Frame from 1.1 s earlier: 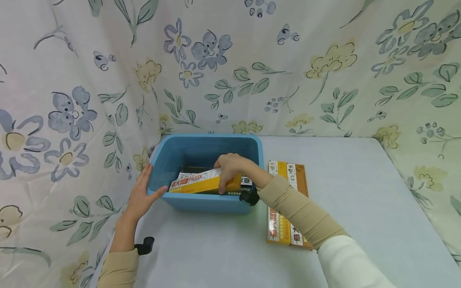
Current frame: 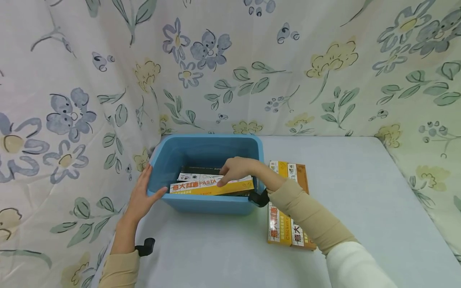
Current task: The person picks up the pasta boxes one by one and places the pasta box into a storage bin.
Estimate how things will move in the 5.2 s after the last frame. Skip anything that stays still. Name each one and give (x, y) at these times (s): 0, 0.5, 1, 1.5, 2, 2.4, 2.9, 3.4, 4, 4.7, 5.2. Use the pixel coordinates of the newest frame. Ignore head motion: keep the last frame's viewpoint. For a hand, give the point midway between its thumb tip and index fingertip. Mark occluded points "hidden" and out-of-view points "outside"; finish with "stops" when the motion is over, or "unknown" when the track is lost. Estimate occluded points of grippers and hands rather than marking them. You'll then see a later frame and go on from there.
brown and white pasta box: (301, 204) (301, 204) (301, 204) (301, 204) (301, 202) (301, 202) (306, 200) (308, 197) (314, 191) (317, 178) (311, 172)
right hand: (217, 180) (239, 165) (285, 170) (307, 197) (302, 223) (303, 229) (316, 227) (318, 224) (327, 218) (333, 207) (329, 201)

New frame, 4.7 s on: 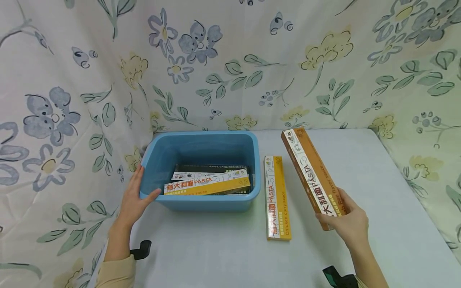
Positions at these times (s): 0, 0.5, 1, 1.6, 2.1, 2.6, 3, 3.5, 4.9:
brown and white pasta box: (313, 174) (307, 169) (296, 165) (268, 159) (247, 153) (226, 158) (216, 157) (211, 158) (207, 164)
right hand: (329, 202) (326, 197) (317, 193) (295, 183) (278, 167) (256, 162) (242, 156) (228, 153) (216, 154)

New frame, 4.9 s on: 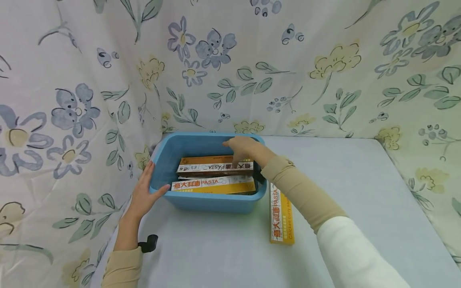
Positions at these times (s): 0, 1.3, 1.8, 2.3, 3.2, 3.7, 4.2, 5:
yellow and white pasta box: (281, 204) (281, 204) (281, 204) (281, 204) (281, 200) (282, 199) (287, 197) (297, 187)
right hand: (225, 155) (264, 131) (289, 148) (292, 182) (281, 215) (283, 215) (290, 213) (301, 205)

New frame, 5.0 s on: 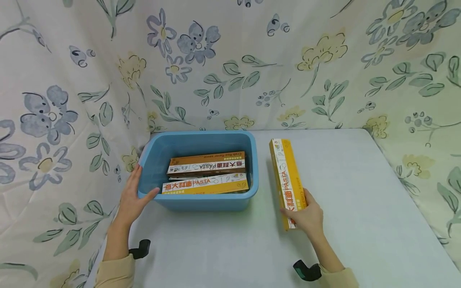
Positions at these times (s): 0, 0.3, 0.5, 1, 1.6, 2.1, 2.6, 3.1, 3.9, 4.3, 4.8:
yellow and white pasta box: (288, 182) (289, 179) (289, 176) (286, 169) (277, 161) (265, 158) (257, 157) (244, 158) (222, 165) (217, 165) (207, 167)
right hand: (294, 199) (293, 195) (294, 192) (295, 186) (291, 177) (281, 171) (274, 169) (263, 168) (243, 167) (234, 164) (221, 166)

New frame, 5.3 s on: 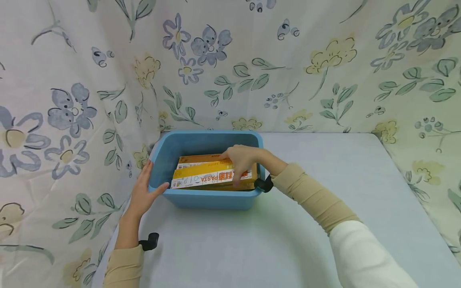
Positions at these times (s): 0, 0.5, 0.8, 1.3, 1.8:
right hand: (223, 172) (214, 174) (213, 177) (214, 178) (216, 180)

